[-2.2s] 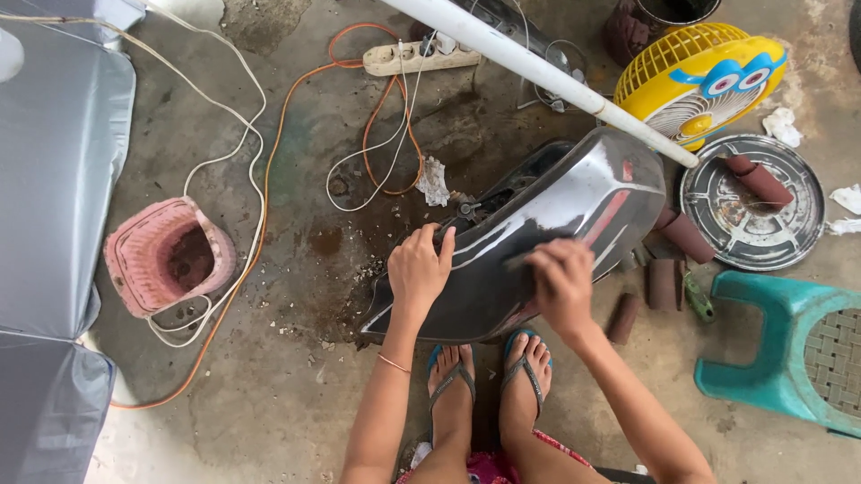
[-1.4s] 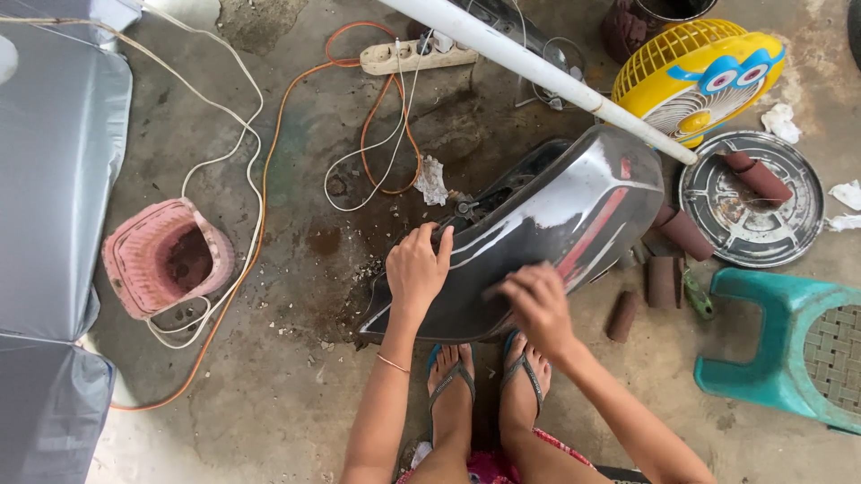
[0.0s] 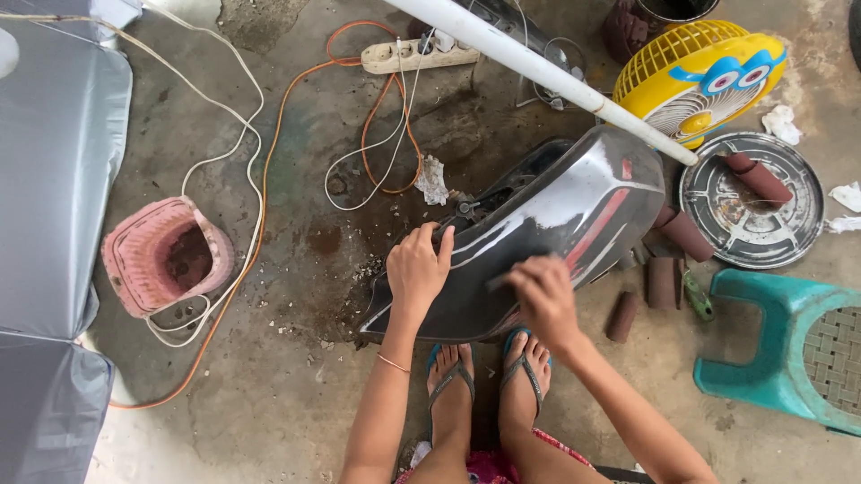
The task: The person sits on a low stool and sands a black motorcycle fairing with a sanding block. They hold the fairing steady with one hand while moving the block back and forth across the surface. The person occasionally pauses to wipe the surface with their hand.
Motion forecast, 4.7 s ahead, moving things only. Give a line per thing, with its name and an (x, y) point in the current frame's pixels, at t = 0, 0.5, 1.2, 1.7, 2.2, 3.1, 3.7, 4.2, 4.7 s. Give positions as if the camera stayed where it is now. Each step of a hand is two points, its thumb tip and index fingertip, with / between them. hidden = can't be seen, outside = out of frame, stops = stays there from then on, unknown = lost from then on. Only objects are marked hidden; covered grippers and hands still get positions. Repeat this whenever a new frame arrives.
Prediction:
small dark sanding block: (507, 278) (560, 226) (560, 228) (498, 295) (518, 265) (497, 293) (513, 269) (555, 233) (503, 288)
right hand: (517, 278)/(508, 275) (571, 222)/(560, 222) (574, 226)/(563, 227) (513, 302)/(501, 291) (529, 263)/(521, 262) (507, 296)/(495, 289) (526, 266)/(517, 263) (567, 231)/(557, 230) (516, 288)/(504, 285)

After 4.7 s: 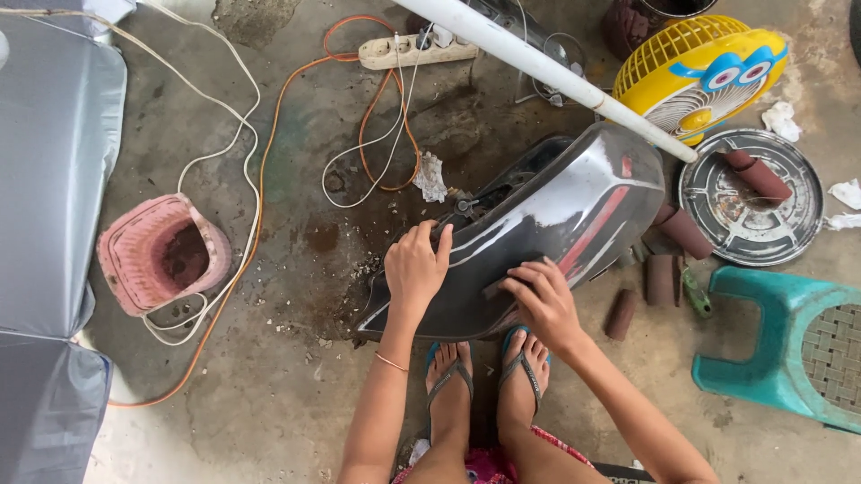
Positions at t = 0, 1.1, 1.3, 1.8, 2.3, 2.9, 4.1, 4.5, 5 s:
small dark sanding block: (502, 285) (557, 227) (513, 267) (563, 224) (512, 272) (496, 291) (525, 254) (510, 272) (488, 297)
right hand: (515, 285)/(503, 282) (569, 226)/(558, 224) (525, 264)/(516, 262) (577, 221)/(565, 221) (528, 272)/(515, 266) (511, 294)/(498, 287) (539, 251)/(529, 250) (528, 272)/(515, 267) (497, 296)/(487, 291)

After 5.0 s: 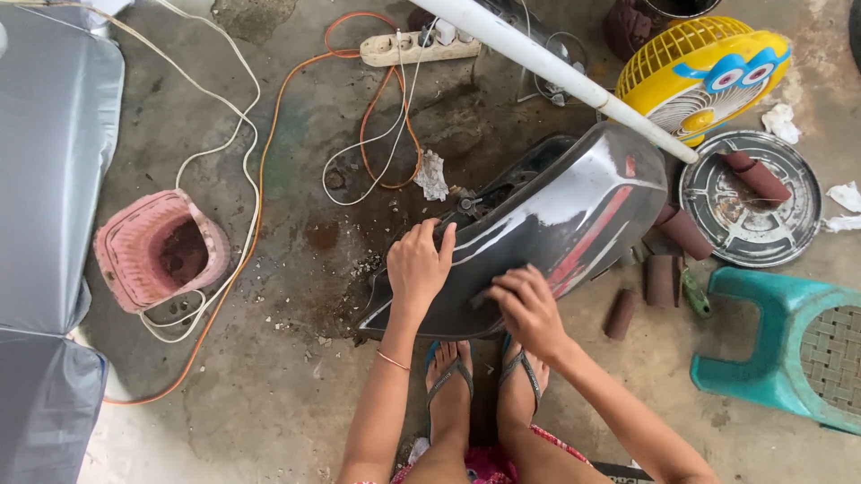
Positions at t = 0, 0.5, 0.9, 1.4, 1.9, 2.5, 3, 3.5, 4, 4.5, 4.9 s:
small dark sanding block: (490, 296) (542, 228) (525, 252) (503, 281) (551, 237) (580, 212) (525, 268) (524, 266) (569, 222) (515, 282) (567, 219)
right hand: (498, 295)/(488, 289) (554, 225)/(545, 227) (543, 248)/(529, 247) (518, 281)/(506, 276) (566, 236)/(558, 236) (597, 212)/(588, 211) (547, 265)/(530, 263) (542, 265)/(530, 262) (586, 219)/(572, 219) (531, 281)/(519, 277) (581, 217)/(569, 217)

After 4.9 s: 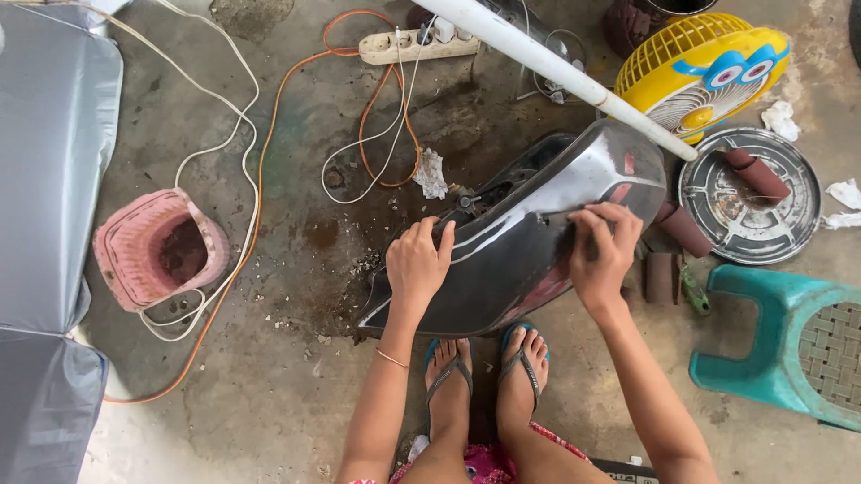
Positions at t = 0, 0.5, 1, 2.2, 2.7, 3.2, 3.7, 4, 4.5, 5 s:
small dark sanding block: (566, 216) (526, 266) (534, 255) (548, 238) (512, 284) (557, 229) (539, 248) (550, 234) (555, 230) (505, 290)
right hand: (581, 214)/(569, 214) (545, 265)/(530, 262) (548, 253)/(538, 253) (563, 234)/(552, 234) (527, 285)/(516, 281) (570, 227)/(561, 228) (557, 244)/(544, 244) (566, 233)/(555, 233) (569, 228)/(558, 229) (518, 290)/(505, 285)

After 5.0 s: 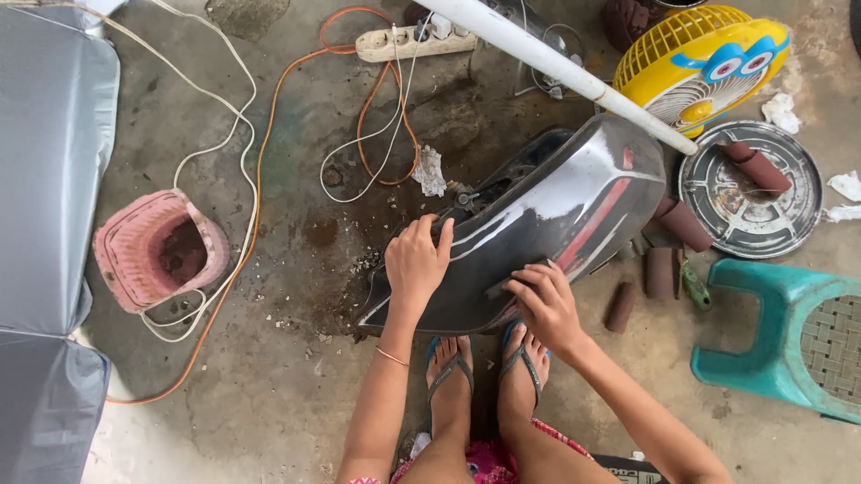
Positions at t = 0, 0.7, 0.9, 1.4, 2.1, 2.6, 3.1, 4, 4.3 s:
small dark sanding block: (504, 288) (503, 290) (533, 255) (511, 280) (543, 227) (527, 245) (503, 279) (511, 264) (541, 222)
right hand: (518, 288)/(505, 283) (518, 294)/(506, 287) (549, 254)/(539, 250) (526, 278)/(514, 275) (557, 224)/(549, 224) (542, 241)/(531, 240) (515, 276)/(505, 274) (526, 261)/(514, 259) (554, 219)/(545, 219)

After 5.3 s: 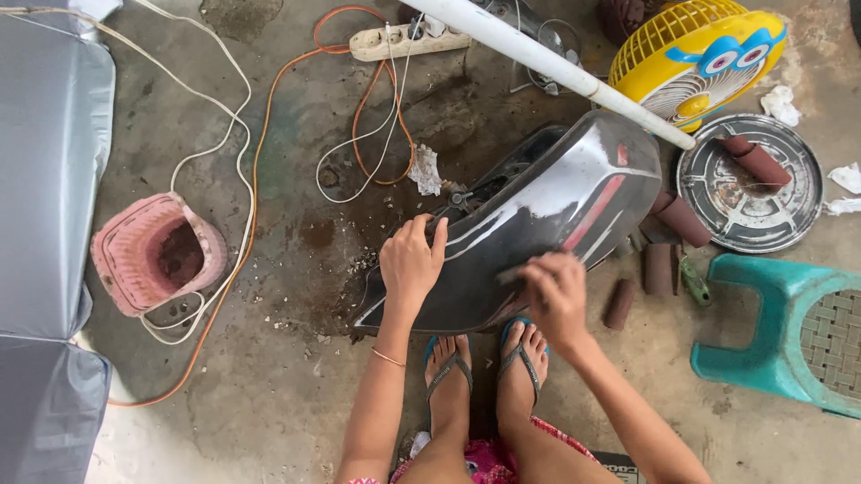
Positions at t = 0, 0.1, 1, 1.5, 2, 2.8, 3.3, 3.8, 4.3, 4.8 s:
small dark sanding block: (515, 274) (500, 294) (506, 289) (553, 219) (528, 247) (532, 214) (479, 274) (511, 229) (519, 216) (487, 265)
left hand: (443, 219)/(429, 221) (444, 219)/(429, 220) (443, 220)/(428, 220) (443, 221)/(429, 221) (456, 213)/(431, 184) (467, 197)/(467, 179) stops
right hand: (532, 270)/(522, 270) (515, 291)/(503, 289) (526, 285)/(511, 285) (569, 215)/(558, 216) (545, 246)/(534, 244) (545, 210)/(536, 209) (492, 270)/(484, 262) (519, 240)/(518, 226) (520, 221)/(525, 203) (491, 272)/(491, 256)

